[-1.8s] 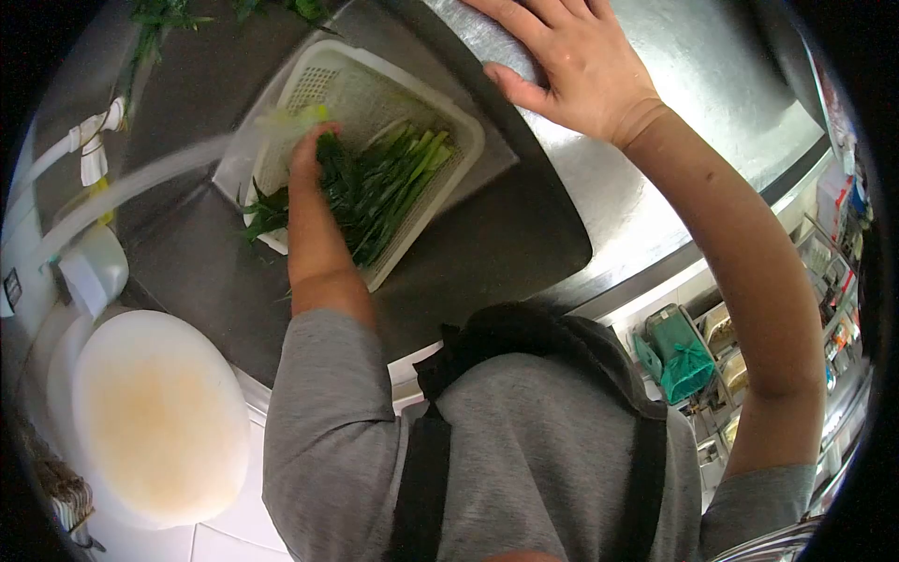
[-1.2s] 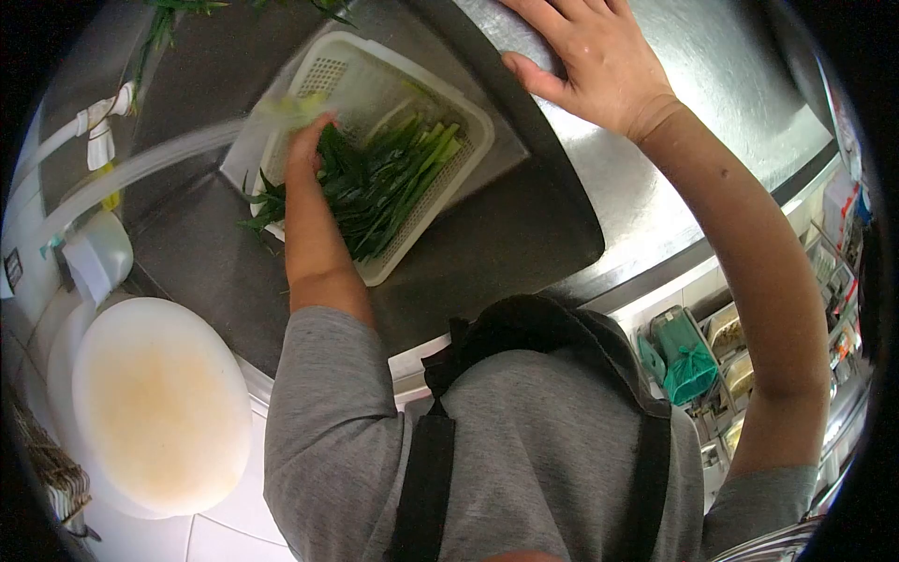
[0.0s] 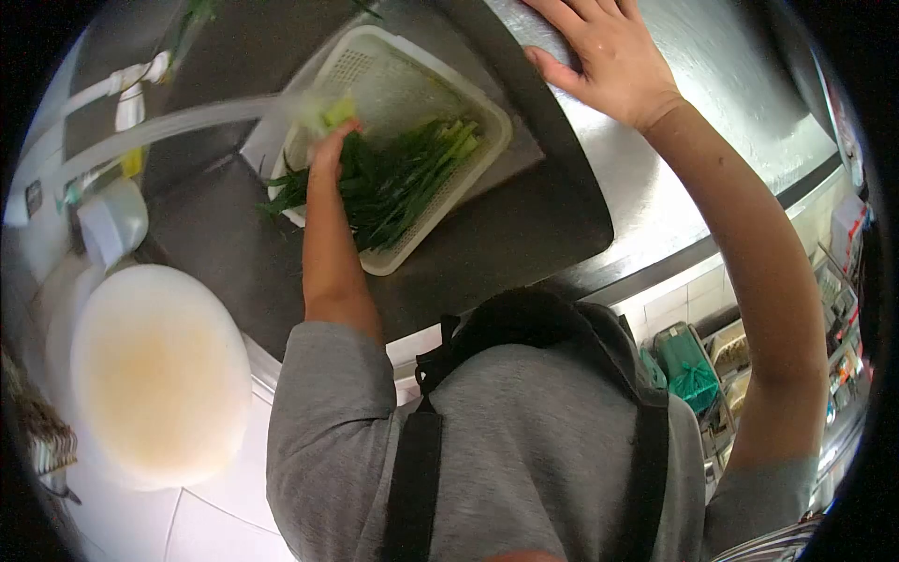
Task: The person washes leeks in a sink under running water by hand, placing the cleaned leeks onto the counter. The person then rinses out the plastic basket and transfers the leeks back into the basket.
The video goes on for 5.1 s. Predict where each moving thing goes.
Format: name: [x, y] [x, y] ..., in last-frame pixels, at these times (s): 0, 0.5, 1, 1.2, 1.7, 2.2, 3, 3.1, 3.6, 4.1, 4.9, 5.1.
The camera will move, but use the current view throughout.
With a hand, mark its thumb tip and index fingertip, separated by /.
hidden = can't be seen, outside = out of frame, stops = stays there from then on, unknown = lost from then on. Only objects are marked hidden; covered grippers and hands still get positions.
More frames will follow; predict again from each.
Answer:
bunch of leeks: [326, 157] [278, 145] [203, 208] [216, 230] [378, 186] [443, 148] [414, 159] [418, 157] [397, 74] hidden hidden hidden
left hand: [355, 123]/[344, 124] [250, 121]/[231, 113] [127, 256]/[112, 234] [148, 283]/[138, 257] [423, 245]/[321, 148] [484, 302]/[441, 213] [268, 323]/[247, 274] [258, 307]/[235, 263] [129, 285]/[39, 247] [238, 362]/[206, 349] [144, 173]/[142, 155] [219, 100]/[210, 87]
right hand: [540, 53]/outside [540, 59]/outside [542, 42]/outside [544, 53]/outside [386, 288]/[332, 205] [417, 224]/[359, 160] [384, 282]/[364, 243] [385, 284]/[364, 243] [316, 119]/[311, 102] unknown

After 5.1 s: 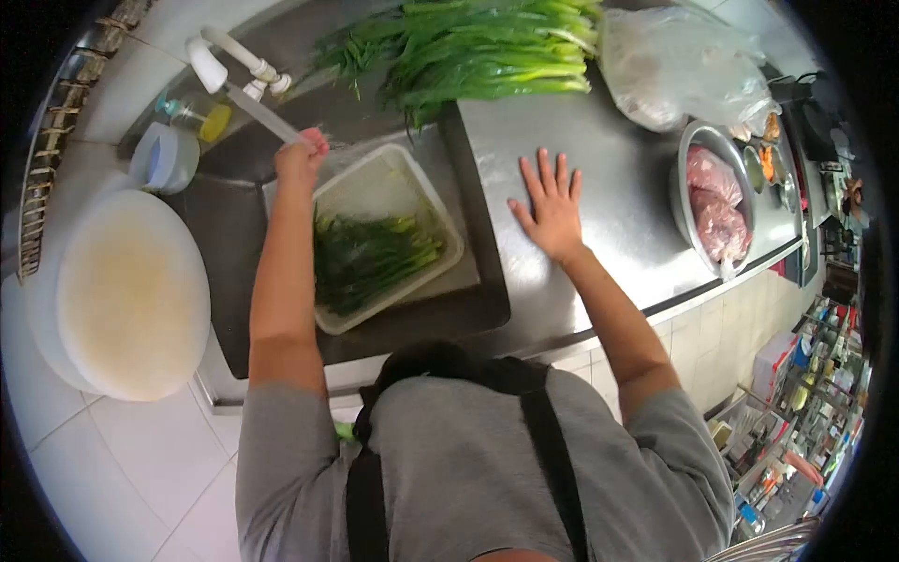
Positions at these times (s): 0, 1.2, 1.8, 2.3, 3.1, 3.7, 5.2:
bunch of leeks: [365, 253] [355, 221] [357, 216] [344, 218] [342, 218] [354, 220] [363, 224]
left hand: [312, 142]/[309, 129] [370, 211]/[364, 193] [365, 199]/[352, 191] [382, 206]/[360, 194] [391, 226]/[381, 206] [390, 200]/[376, 183] [409, 224]/[398, 202]

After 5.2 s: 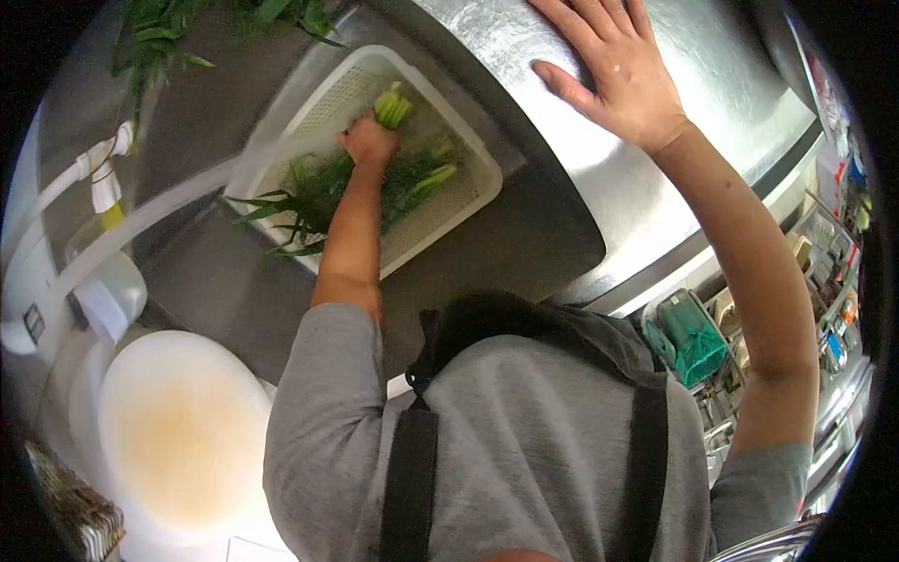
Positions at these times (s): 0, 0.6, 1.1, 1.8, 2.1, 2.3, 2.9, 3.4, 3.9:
bunch of leeks: [344, 171] [206, 318] [224, 336] hidden hidden hidden hidden hidden hidden
left hand: [400, 134]/[372, 116] [158, 454]/[122, 418] [155, 404]/[137, 379] unknown
right hand: [545, 66]/outside [563, 75]/outside [554, 64]/outside [573, 63]/outside unknown

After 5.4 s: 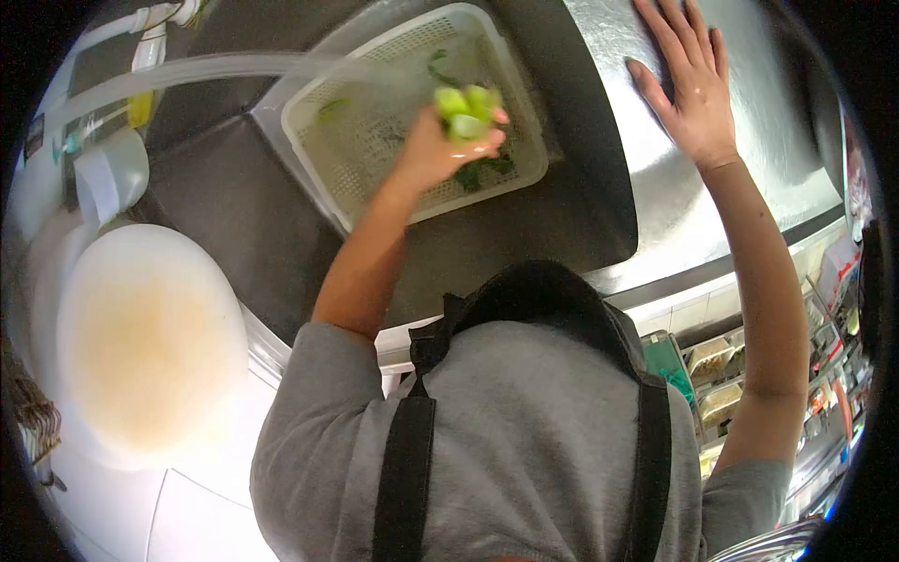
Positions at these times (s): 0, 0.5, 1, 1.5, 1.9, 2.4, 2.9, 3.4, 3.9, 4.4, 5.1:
white plastic basket: [413, 119] [413, 119] [413, 119] [413, 119] [413, 119] [413, 119] [413, 119] [396, 118] [337, 172] [302, 351] [396, 464]
small bunch of leeks: [469, 129] [303, 141] [369, 113] [381, 95] [366, 51] hidden hidden hidden hidden hidden hidden
left hand: [503, 139]/[498, 123] [353, 125]/[336, 112] [448, 93]/[438, 79] [447, 62]/[420, 50] outside unknown

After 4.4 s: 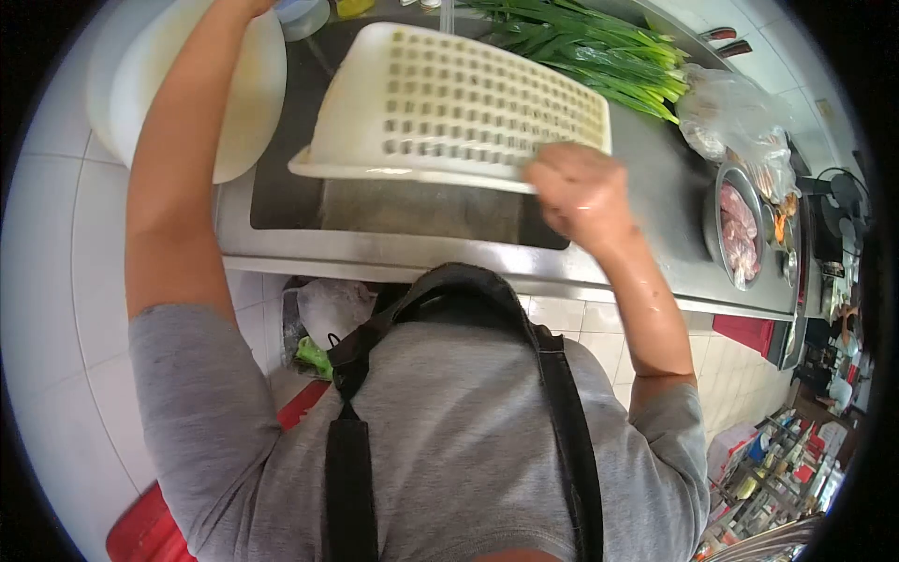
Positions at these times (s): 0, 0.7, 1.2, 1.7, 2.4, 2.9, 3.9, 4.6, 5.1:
white plastic basket: [452, 112] [495, 142] [572, 169] [604, 210] [613, 233] [610, 204] stops
large bundle of leeks: [590, 51] [590, 51] [590, 51] [590, 51] [590, 51] [590, 51] [594, 64] [601, 49] [659, 38]
left hand: outside [213, 43]/[234, 29] [245, 78]/[264, 58] [433, 9]/[436, 8] outside/[397, 0] [412, 2]/outside [644, 51]/[615, 49] [639, 27]/[621, 35] [711, 38]/[698, 25]
right hand: [543, 182]/[536, 175] [574, 292]/[565, 295] [703, 322]/[717, 314] [698, 314]/[700, 293] [728, 255]/[737, 239] [697, 80]/[701, 79] [644, 59]/[628, 77] [643, 38]/[632, 48] [718, 55]/[709, 46]

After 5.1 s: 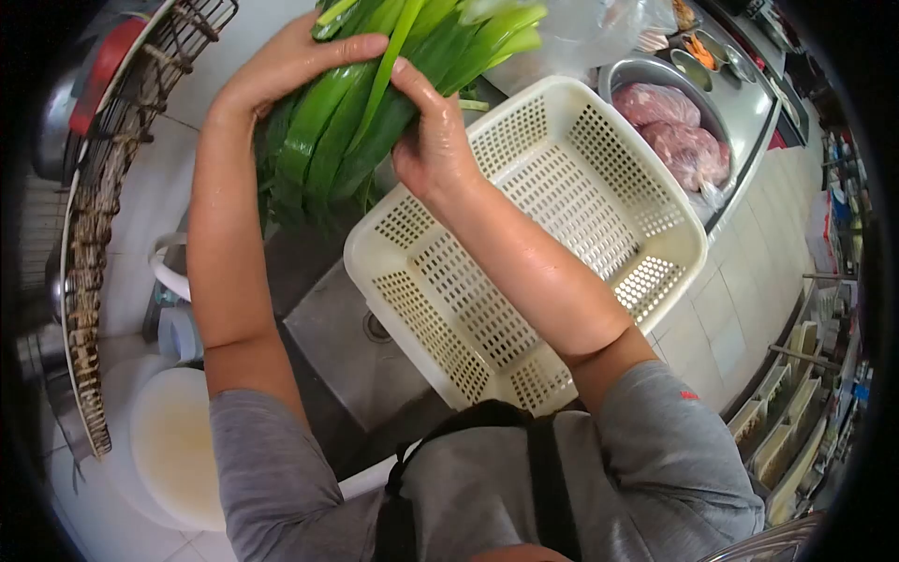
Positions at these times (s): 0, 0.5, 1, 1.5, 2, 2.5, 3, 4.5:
white plastic basket: [525, 250] [525, 250] [525, 250] [525, 250] [525, 250] [527, 269] [532, 262] [554, 256]
large bundle of leeks: [377, 84] [311, 215] [479, 268] [494, 254] [492, 278] stops
few loose leek stalks: hidden hidden hidden [427, 131] [427, 131] [418, 110] [429, 74] [512, 227]

